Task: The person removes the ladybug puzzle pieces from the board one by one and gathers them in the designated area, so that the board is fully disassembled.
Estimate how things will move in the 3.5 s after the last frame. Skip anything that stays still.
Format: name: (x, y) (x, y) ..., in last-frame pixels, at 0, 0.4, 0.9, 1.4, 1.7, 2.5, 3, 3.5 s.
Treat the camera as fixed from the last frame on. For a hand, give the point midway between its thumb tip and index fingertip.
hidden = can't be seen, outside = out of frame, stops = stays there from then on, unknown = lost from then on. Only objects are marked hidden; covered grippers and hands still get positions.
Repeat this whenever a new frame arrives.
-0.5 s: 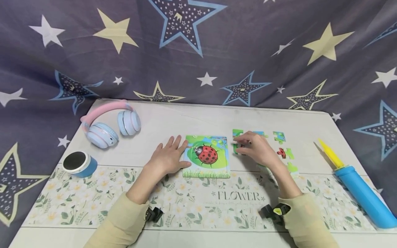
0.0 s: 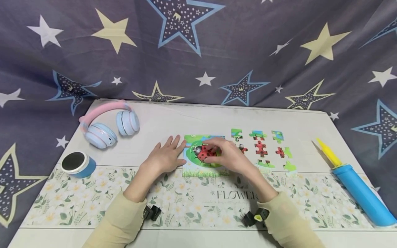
white and green corner puzzle piece: (192, 165) (192, 165) (191, 164) (193, 165) (193, 166) (195, 164) (214, 162) (235, 164)
right hand: (199, 152) (188, 162) (189, 166) (189, 164) (189, 165) (189, 164) (210, 161) (230, 161)

